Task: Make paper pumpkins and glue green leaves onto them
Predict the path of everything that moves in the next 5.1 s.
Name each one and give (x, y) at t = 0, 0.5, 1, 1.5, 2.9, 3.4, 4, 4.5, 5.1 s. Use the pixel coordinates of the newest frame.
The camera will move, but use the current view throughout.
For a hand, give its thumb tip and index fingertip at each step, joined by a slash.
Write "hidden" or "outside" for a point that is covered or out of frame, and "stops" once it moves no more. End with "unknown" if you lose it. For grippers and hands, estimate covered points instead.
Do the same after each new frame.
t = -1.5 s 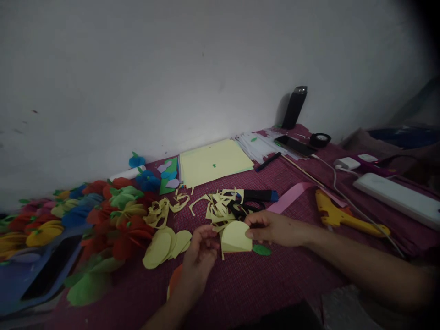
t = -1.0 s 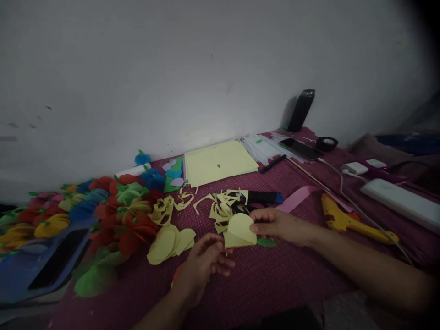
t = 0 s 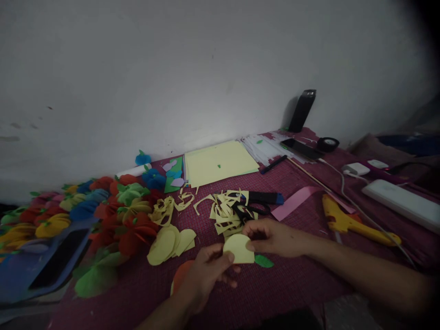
yellow rounded paper piece: (238, 249) (236, 244) (244, 257) (243, 256) (235, 240) (234, 240) (244, 250) (250, 254) (239, 247)
orange paper pumpkin with green leaf: (253, 258) (229, 236) (230, 237) (229, 234) (248, 248) (249, 250) (229, 234) (227, 233) (232, 239)
left hand: (237, 254)/(240, 252) (236, 250)/(240, 264) (227, 249)/(225, 252) (225, 248)/(222, 232) (226, 243)/(226, 259) (225, 241)/(228, 257) (226, 246)/(227, 248) (223, 247)/(226, 248) (219, 247)/(227, 243)
right hand: (247, 249)/(244, 245) (249, 253)/(244, 245) (260, 240)/(245, 247) (259, 237)/(245, 244) (243, 236)/(246, 241) (242, 238)/(241, 240) (248, 239)/(246, 238) stops

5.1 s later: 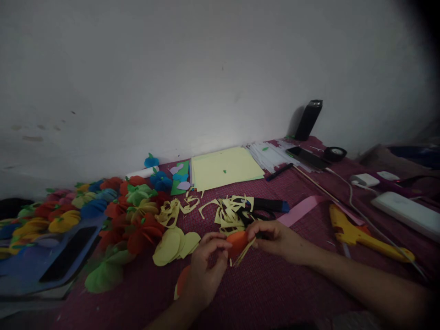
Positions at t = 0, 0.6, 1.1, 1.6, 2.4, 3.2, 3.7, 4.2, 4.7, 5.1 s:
yellow rounded paper piece: (244, 253) (243, 248) (234, 261) (217, 231) (219, 229) (225, 225) (228, 220) (225, 212) (223, 254) (215, 246)
orange paper pumpkin with green leaf: (236, 244) (234, 241) (222, 258) (207, 231) (208, 229) (215, 223) (217, 217) (213, 210) (214, 227) (215, 242)
left hand: (224, 251)/(232, 248) (189, 303)/(206, 263) (190, 302)/(205, 269) (193, 282)/(202, 259) (172, 262)/(167, 242) (176, 245)/(182, 232) (203, 278)/(210, 250) (192, 264)/(200, 250) (214, 259)/(210, 240) (214, 245)/(208, 228)
right hand: (251, 244)/(248, 242) (249, 238)/(247, 239) (240, 252)/(238, 250) (223, 227)/(227, 226) (230, 226)/(230, 223) (235, 223)/(235, 220) (236, 220)/(235, 216) (231, 218)/(231, 214) (228, 243)/(229, 246) (229, 238)/(226, 235)

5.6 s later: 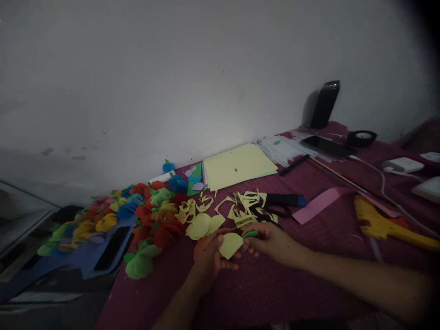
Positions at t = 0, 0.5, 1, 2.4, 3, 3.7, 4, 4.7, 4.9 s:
yellow rounded paper piece: (231, 245) (242, 253) hidden (243, 258) (237, 257) (241, 259) (241, 260) (242, 264) (241, 264)
orange paper pumpkin with green leaf: (231, 255) (233, 252) (234, 251) (238, 246) (230, 246) (236, 246) (235, 246) (232, 245) (232, 245)
left hand: (223, 235)/(231, 232) (244, 267)/(241, 239) (237, 260)/(237, 234) (238, 249)/(243, 241) (234, 246)/(240, 245) (237, 249)/(244, 246) (235, 247)/(242, 245) (238, 249)/(241, 248) (237, 249)/(240, 250)
right hand: (243, 242)/(242, 242) (247, 243)/(243, 242) (247, 241)/(242, 232) (246, 251)/(240, 224) (251, 246)/(244, 230) (253, 249)/(245, 254) stops

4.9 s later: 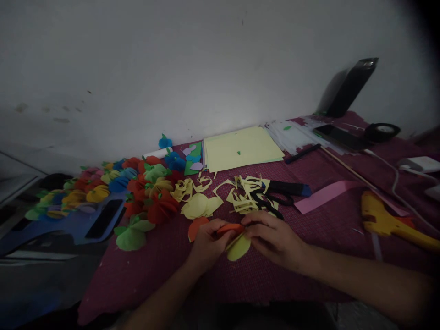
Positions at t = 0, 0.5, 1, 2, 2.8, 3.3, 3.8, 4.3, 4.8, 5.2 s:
yellow rounded paper piece: (239, 247) (238, 248) (237, 258) (240, 254) (244, 260) (245, 232) (238, 278) (202, 270) (201, 264) (194, 261)
orange paper pumpkin with green leaf: (230, 228) (230, 229) (234, 237) (241, 236) (240, 234) (236, 239) stops
left hand: (235, 232)/(238, 233) (233, 232)/(235, 235) (237, 235)/(236, 227) (249, 257)/(252, 252) (248, 254)/(253, 246) (222, 220)/(225, 216) (237, 263)/(238, 259) (198, 255)/(204, 251) (197, 253)/(204, 252) (225, 264)/(230, 251)
right hand: (253, 237)/(245, 237) (255, 240)/(245, 242) (262, 249)/(250, 250) (263, 253)/(260, 257) (269, 255)/(264, 259) (263, 231)/(259, 232) (261, 278)/(248, 275) (247, 250)/(232, 230) (259, 244)/(245, 234) (261, 240)/(260, 246)

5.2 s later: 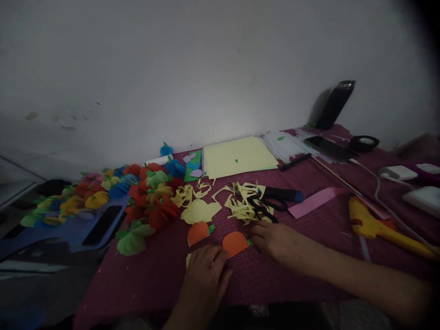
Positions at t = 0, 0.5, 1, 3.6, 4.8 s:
yellow hot glue gun: (368, 222) (368, 222) (368, 222) (368, 221) (360, 219)
left hand: (224, 267)/(228, 254) (234, 266)/(241, 258) (246, 278)/(247, 256) unknown
right hand: (258, 243)/(257, 249) (261, 253)/(260, 258) (264, 258)/(252, 256) (418, 255)/(395, 242) (393, 234)/(369, 220)

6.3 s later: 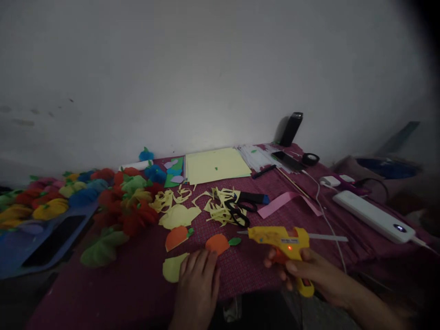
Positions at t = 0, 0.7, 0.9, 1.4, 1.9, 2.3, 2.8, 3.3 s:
orange paper pumpkin with green leaf: (217, 244) (220, 243) (220, 239) (215, 238) (233, 259) (222, 243) (225, 252) (223, 251)
yellow hot glue gun: (284, 244) (273, 233) (272, 231) (272, 229) (273, 225) (275, 227) (272, 233) (260, 239)
left hand: (214, 267)/(218, 253) (223, 256)/(225, 249) (219, 251)/(225, 246) (213, 247)/(217, 251) (235, 271)/(239, 272) (222, 251)/(226, 253) (235, 284)/(232, 273) (236, 292)/(230, 272)
right hand: (283, 266)/(269, 258) (269, 249)/(259, 245) (267, 247)/(259, 245) (269, 242)/(258, 238) (269, 240)/(260, 235) (269, 240)/(261, 237) (266, 251)/(257, 245) (258, 256)/(246, 245)

